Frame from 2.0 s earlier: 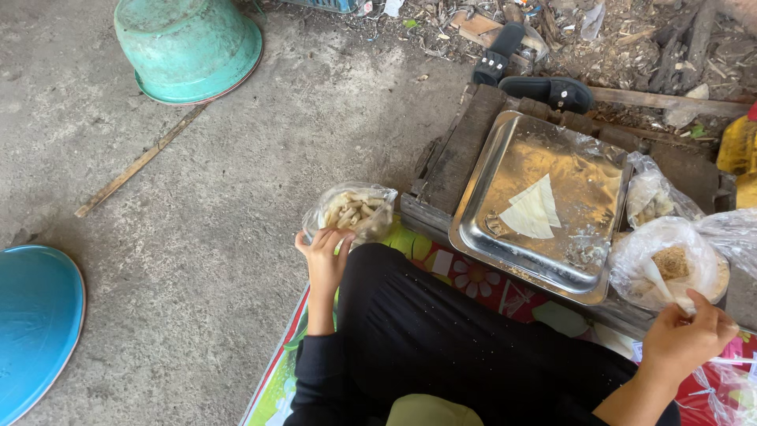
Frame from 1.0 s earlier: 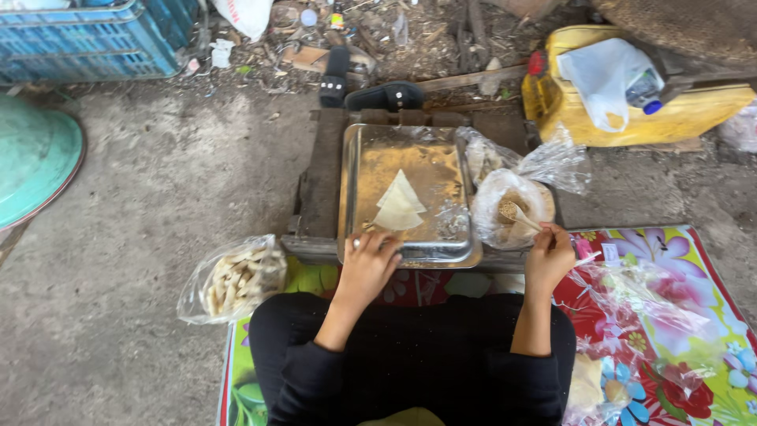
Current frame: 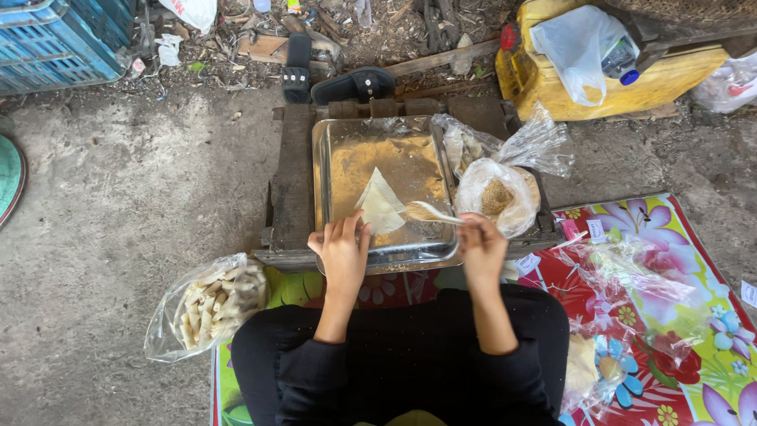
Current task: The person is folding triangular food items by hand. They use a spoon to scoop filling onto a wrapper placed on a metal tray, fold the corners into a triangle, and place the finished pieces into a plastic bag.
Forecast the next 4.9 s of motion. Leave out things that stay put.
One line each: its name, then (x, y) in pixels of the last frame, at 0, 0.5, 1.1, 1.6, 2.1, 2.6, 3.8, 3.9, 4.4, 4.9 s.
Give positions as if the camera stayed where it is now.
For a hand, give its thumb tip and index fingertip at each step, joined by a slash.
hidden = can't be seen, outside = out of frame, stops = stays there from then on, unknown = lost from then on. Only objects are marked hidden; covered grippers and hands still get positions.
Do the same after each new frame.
white plastic spoon: (434, 214) (392, 215) (469, 203) (499, 205) stops
triangular pastry wrapper: (380, 214) (380, 215) (382, 215) (383, 212) (381, 206) (378, 207) (377, 199) stops
left hand: (369, 226)/(360, 213) (362, 224)/(358, 212) (369, 234)/(376, 222) (373, 228)/(373, 223) (371, 226)/(371, 222) (369, 223)/(370, 220) (370, 205)/(367, 205) (370, 204)/(367, 204) (364, 208)/(364, 203) (371, 202)/(367, 198)
right hand: (466, 221)/(460, 216) (419, 231)/(414, 221) (499, 217)/(494, 216) (506, 223)/(516, 200) (390, 236)/(394, 214) (381, 237)/(378, 217) (379, 205)/(379, 204) (378, 213)/(381, 208) (381, 205)/(378, 201) (385, 201)/(376, 197)

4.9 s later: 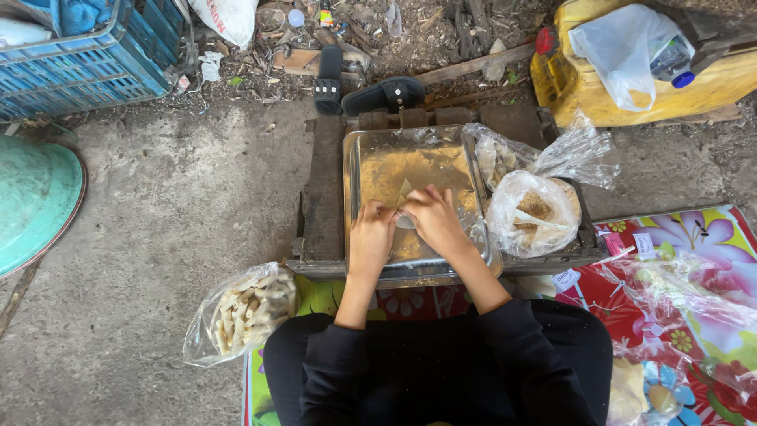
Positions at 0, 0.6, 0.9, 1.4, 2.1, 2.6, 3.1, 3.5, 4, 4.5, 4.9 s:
triangular pastry wrapper: (401, 207) (400, 205) (398, 204) (382, 188) (436, 257) (444, 275) (427, 279) hidden hidden hidden hidden
left hand: (398, 217)/(394, 212) (393, 216)/(390, 201) (395, 218)/(392, 203) (396, 199)/(385, 181) (427, 266)/(426, 253) (432, 290)/(430, 280) (409, 282)/(421, 285) (224, 316)/(219, 310) (298, 279)/(293, 269) (410, 220)/(408, 220) (394, 229)/(386, 219)
right hand: (412, 215)/(403, 211) (408, 210)/(402, 204) (404, 210)/(402, 201) (533, 225)/(536, 207) (463, 293)/(430, 252) (482, 325)/(447, 281) (475, 294)/(451, 274) (545, 240)/(558, 219) (563, 232)/(564, 228) (571, 229)/(571, 228) (547, 228)/(547, 228)

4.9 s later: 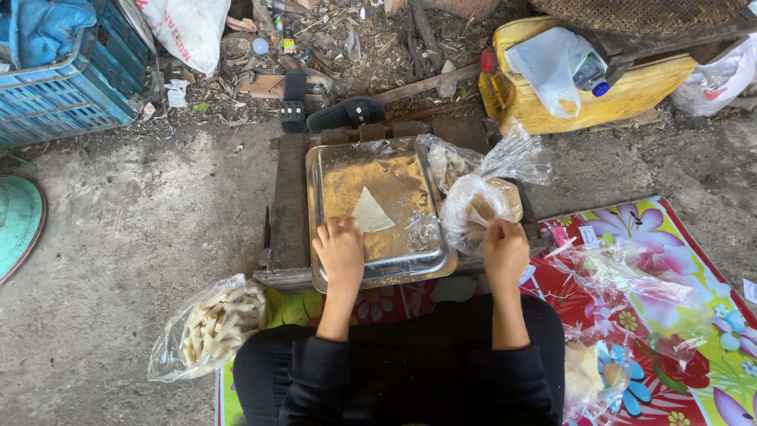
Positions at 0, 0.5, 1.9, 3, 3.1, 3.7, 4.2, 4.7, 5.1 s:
white plastic spoon: (483, 220) (500, 218) (416, 246) (391, 248) (394, 247) (496, 225) (487, 219) stops
triangular pastry wrapper: (371, 214) (374, 213) (378, 251) stops
left hand: (358, 231)/(350, 222) (363, 220)/(355, 217) (374, 272)/(363, 246) (370, 271)/(365, 247) (371, 270)/(368, 249) (376, 269)/(374, 259) (375, 262)/(373, 259) stops
right hand: (495, 221)/(496, 221) (529, 224)/(523, 221) (440, 247)/(436, 239) (414, 265)/(411, 257) (420, 259)/(417, 253) (516, 230)/(514, 228) (488, 239)/(487, 224) (390, 267)/(386, 246) (383, 266)/(379, 253)

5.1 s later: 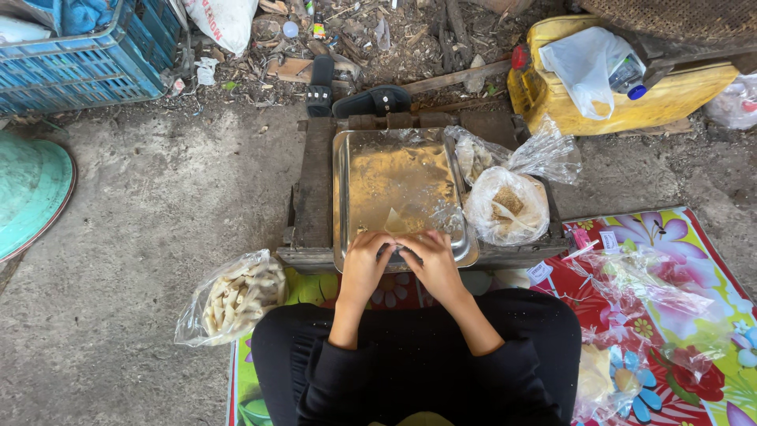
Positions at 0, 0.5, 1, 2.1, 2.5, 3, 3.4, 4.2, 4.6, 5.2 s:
triangular pastry wrapper: (395, 234) (396, 231) (397, 224) (395, 223) (396, 219) (396, 213) (397, 210) (401, 198) (435, 244) (393, 243)
left hand: (393, 247)/(391, 242) (390, 227)/(387, 227) (393, 225)/(390, 227) (387, 228)/(388, 225) (390, 225)/(389, 220) (389, 220)/(389, 216) (392, 218)/(392, 213) (389, 208)/(391, 195) (421, 259)/(421, 247) (390, 259)/(388, 242)
right hand: (402, 253)/(399, 239) (398, 228)/(400, 224) (398, 223)/(401, 218) (399, 229)/(399, 221) (398, 224)/(401, 216) (399, 216)/(401, 214) (406, 217)/(400, 214) (476, 240)/(474, 216) (439, 267)/(425, 237) (474, 253)/(459, 222)

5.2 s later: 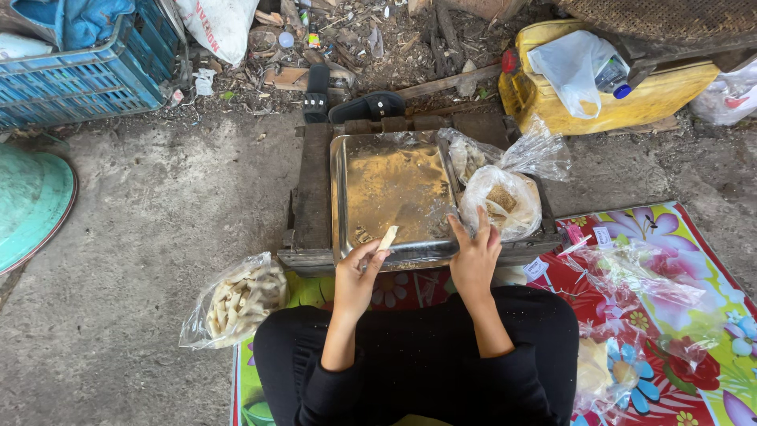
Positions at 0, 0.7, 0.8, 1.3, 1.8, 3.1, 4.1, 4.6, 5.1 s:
triangular pastry wrapper: (387, 239) (401, 250) (402, 247) (395, 251) (375, 249) hidden hidden hidden hidden
clear plastic bag of wrappers: (601, 370) (601, 370) (601, 370) (601, 370) (601, 370) (619, 354) (630, 358) (629, 356) (622, 356)
left hand: (384, 254)/(382, 238) (396, 259)/(396, 246) (395, 259)/(395, 246) (387, 259)/(386, 248) (366, 261)/(362, 250) (277, 291)/(277, 286) (417, 316)/(426, 291) (411, 295)/(407, 294) (397, 297)/(394, 281)
right hand: (466, 249)/(451, 219) (438, 282)/(409, 251) (431, 279)/(401, 250) (427, 285)/(403, 261) (429, 284)/(411, 262) (681, 343)/(679, 324) (675, 373)/(679, 354) (675, 371)/(678, 353) (654, 370)/(652, 359)

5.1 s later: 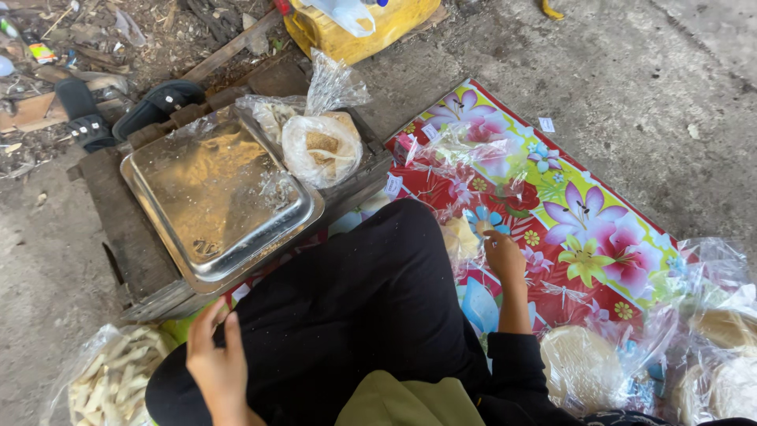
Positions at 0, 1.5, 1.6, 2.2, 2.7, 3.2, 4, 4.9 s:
stack of triangular wrappers: hidden hidden hidden (429, 185) (265, 250) (217, 253) (179, 257) (179, 252)
triangular pastry wrapper: hidden hidden hidden hidden hidden hidden (182, 176) (164, 160)
left hand: (231, 315)/(218, 301) (254, 299)/(247, 284) (251, 302)/(244, 286) (278, 290)/(276, 274) (254, 263)/(240, 235) (208, 255)/(213, 247) (155, 254)/(159, 248) (154, 257)/(160, 240)
right hand: (489, 239)/(486, 231) (434, 216)/(440, 216) (435, 213)/(439, 212) (440, 178)/(438, 178) (261, 231)/(259, 226) (211, 248)/(192, 226) (181, 157)/(163, 150) (177, 215)/(174, 208)

